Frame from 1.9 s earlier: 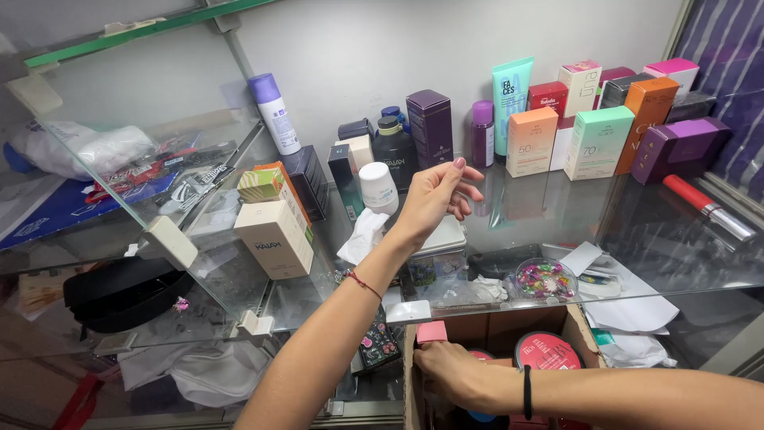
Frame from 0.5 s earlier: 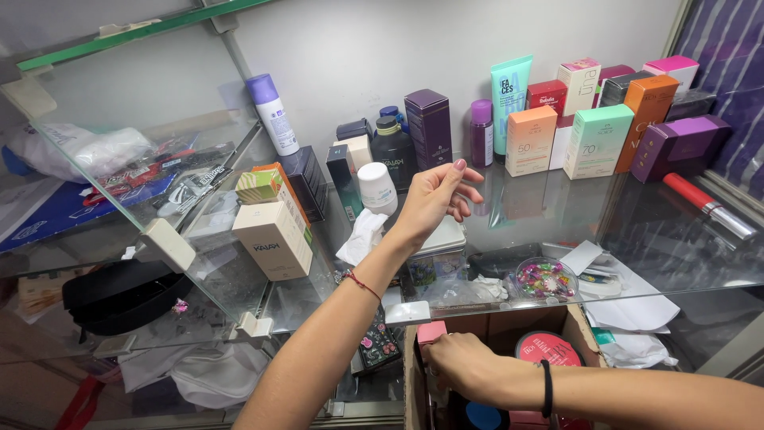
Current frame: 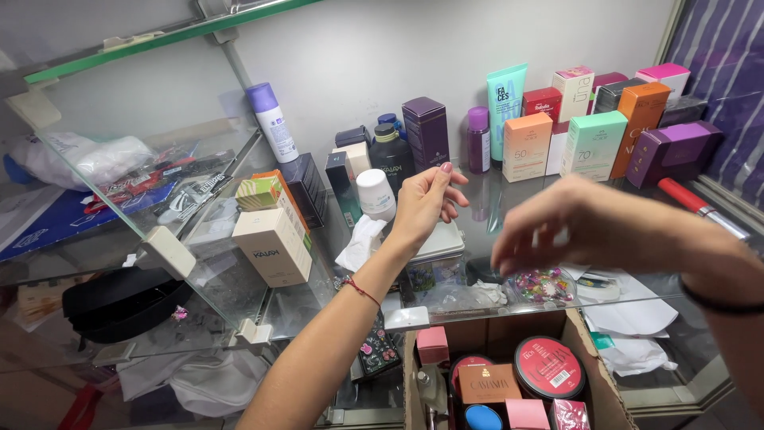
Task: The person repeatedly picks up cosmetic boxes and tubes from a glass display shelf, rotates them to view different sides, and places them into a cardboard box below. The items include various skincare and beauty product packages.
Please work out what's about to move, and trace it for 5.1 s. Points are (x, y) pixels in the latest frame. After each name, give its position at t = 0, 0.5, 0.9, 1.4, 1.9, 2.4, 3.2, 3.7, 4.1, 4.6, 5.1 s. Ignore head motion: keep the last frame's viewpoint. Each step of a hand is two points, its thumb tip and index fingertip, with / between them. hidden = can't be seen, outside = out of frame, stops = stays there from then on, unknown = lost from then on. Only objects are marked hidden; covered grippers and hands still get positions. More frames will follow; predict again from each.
peach sunscreen box (SPF 50): (526, 148) (522, 151) (525, 155) (486, 181) (477, 179) (478, 179) (471, 162) (470, 157) (483, 158) (484, 162) (559, 312)
left hand: (449, 163)/(465, 185) (454, 169)/(470, 186) (470, 185)/(465, 176) (494, 212)/(479, 179) (482, 207)/(466, 178) (481, 206)/(466, 175) (487, 200)/(453, 159) (440, 155)/(466, 163) (471, 171)/(467, 164) (469, 171)/(467, 163) (441, 157)/(473, 175)
right hand: (511, 282)/(498, 278) (517, 146)/(513, 122) (518, 157)/(510, 128) (481, 160)/(473, 139) (484, 141)/(473, 138) (483, 142)/(472, 138) (481, 134)/(481, 114) (492, 135)/(477, 124) (490, 126)/(485, 120) (487, 150)/(481, 125) (566, 326)/(551, 266)

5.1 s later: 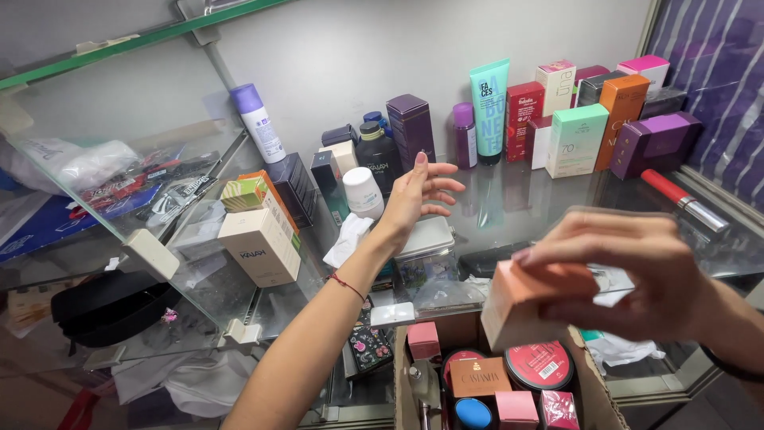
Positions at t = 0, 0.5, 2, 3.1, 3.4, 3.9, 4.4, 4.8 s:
peach sunscreen box (SPF 50): (531, 305) (482, 336) (487, 327) stops
small purple bottle: (464, 135) (464, 135) (464, 135) (465, 140) (465, 139) (467, 142) (467, 157) (470, 162)
left hand: (424, 154)/(457, 171) (428, 157)/(461, 177) (436, 162)/(458, 186) (442, 166)/(457, 182) (443, 166)/(457, 182) (449, 172)/(457, 181) (472, 205)/(452, 176) (477, 213)/(460, 180)
right hand: (539, 318)/(524, 260) (490, 343)/(479, 323) (469, 203)/(465, 192) (469, 135)/(464, 120) (470, 133)/(462, 105) (465, 134)/(461, 116) (475, 134)/(462, 117) (480, 137)/(463, 122)

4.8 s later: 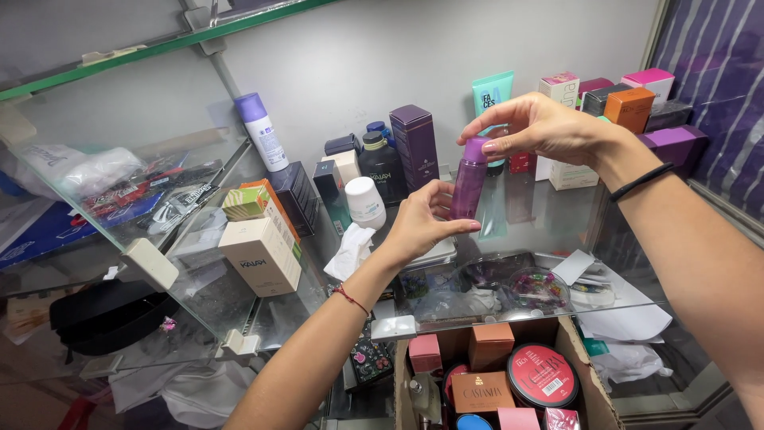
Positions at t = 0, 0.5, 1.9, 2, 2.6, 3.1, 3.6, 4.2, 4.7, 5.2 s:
small purple bottle: (470, 179) (463, 178) (464, 175) (464, 176) (464, 175) (494, 390) (456, 356) (449, 350) stops
left hand: (478, 227)/(462, 193) (478, 219)/(456, 183) (449, 181)/(469, 187) (448, 181)/(468, 190) (439, 179)/(460, 186) (442, 180)/(461, 195) (445, 181)/(464, 197) (446, 181)/(464, 197) (446, 190)/(459, 203) (451, 192)/(462, 199)
right hand: (481, 151)/(464, 136) (474, 149)/(464, 136) (480, 147)/(465, 129) (480, 147)/(465, 129) (467, 151)/(455, 136) (500, 393)/(476, 385) (475, 362)/(466, 357) (494, 350)/(450, 345) (452, 169)/(448, 158) (409, 153)/(420, 101)

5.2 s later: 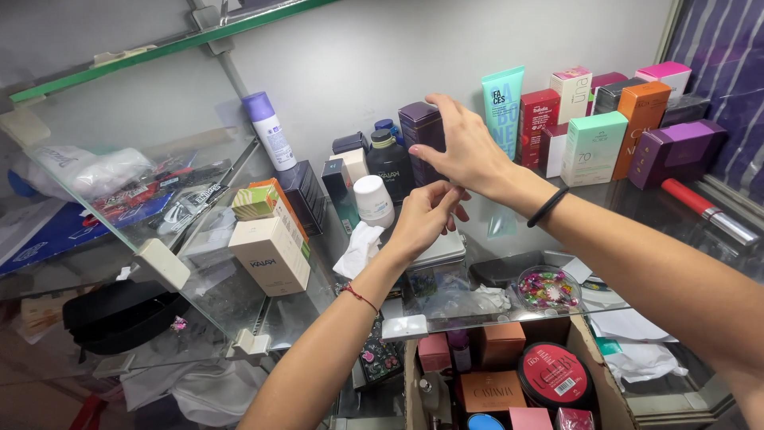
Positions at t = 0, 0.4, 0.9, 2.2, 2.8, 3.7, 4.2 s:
mint green sunscreen box (SPF 70): (593, 149) (593, 149) (591, 152) (484, 187) (482, 187) (473, 183) (478, 172)
left hand: (460, 189)/(470, 196) (458, 190)/(468, 195) (461, 190)/(470, 203) (484, 221)/(471, 186) (482, 217)/(470, 183) (490, 216)/(453, 177) (451, 166)/(471, 176)
right hand: (417, 150)/(428, 98) (441, 147)/(441, 92) (574, 145)/(581, 110) (484, 159)/(474, 146) (487, 160)/(476, 147) (484, 155)/(469, 142) (484, 156)/(473, 141)

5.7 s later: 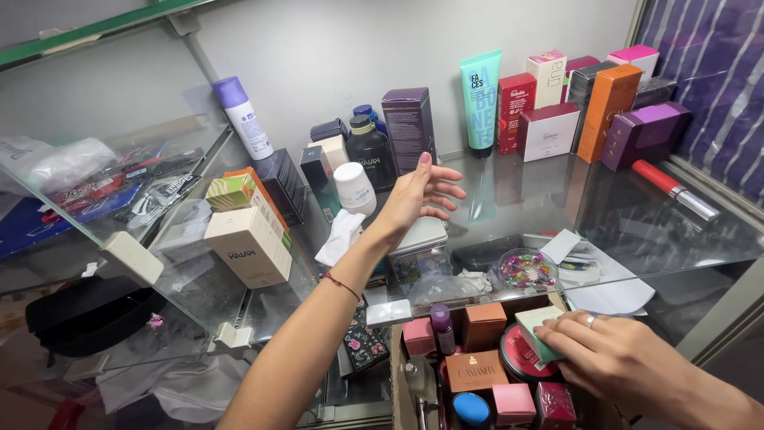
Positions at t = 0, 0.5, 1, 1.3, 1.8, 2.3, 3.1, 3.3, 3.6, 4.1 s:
maroon and white square box: (548, 133) (548, 133) (548, 133) (548, 133) (543, 131) (504, 154) (469, 175) (468, 176) (467, 177) (455, 173)
left hand: (429, 154)/(461, 180) (430, 154)/(461, 181) (434, 159)/(460, 182) (438, 162)/(459, 182) (444, 165)/(460, 184) (462, 196)/(457, 175) (459, 194)/(446, 164) (458, 194)/(446, 164) (459, 193)/(446, 164) (433, 160)/(445, 156)
right hand: (557, 357)/(547, 340) (563, 346)/(567, 360) (527, 354)/(531, 349) (487, 112)/(491, 111) (537, 139)/(534, 114) (486, 162)/(485, 139) (480, 163)/(458, 144) (479, 163)/(459, 144) (479, 165)/(458, 144) (485, 178)/(439, 124)

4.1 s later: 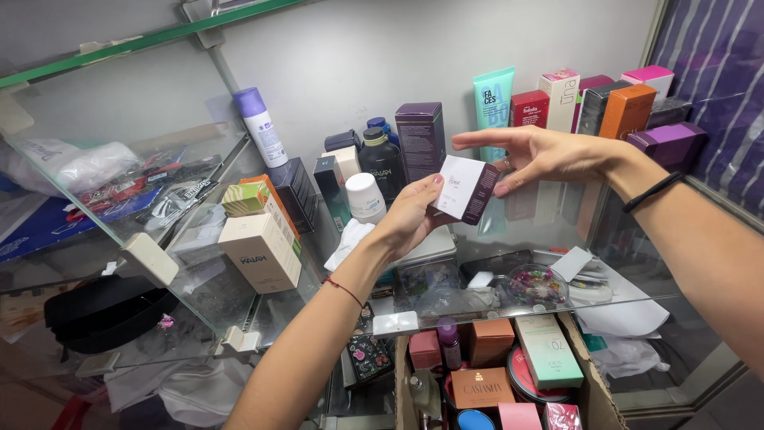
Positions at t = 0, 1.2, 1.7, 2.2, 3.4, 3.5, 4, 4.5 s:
maroon and white square box: (464, 190) (481, 195) (482, 195) (511, 209) (477, 352) stops
left hand: (443, 175)/(456, 171) (470, 211)/(464, 180) (470, 201)/(465, 179) (440, 172)/(464, 198) stops
right hand: (495, 195)/(450, 140) (477, 166)/(463, 170) (480, 175)/(462, 169) (531, 214)/(491, 172) (492, 372)/(464, 347) (489, 416)/(467, 389) (509, 93)/(514, 85) (523, 140)/(528, 112)

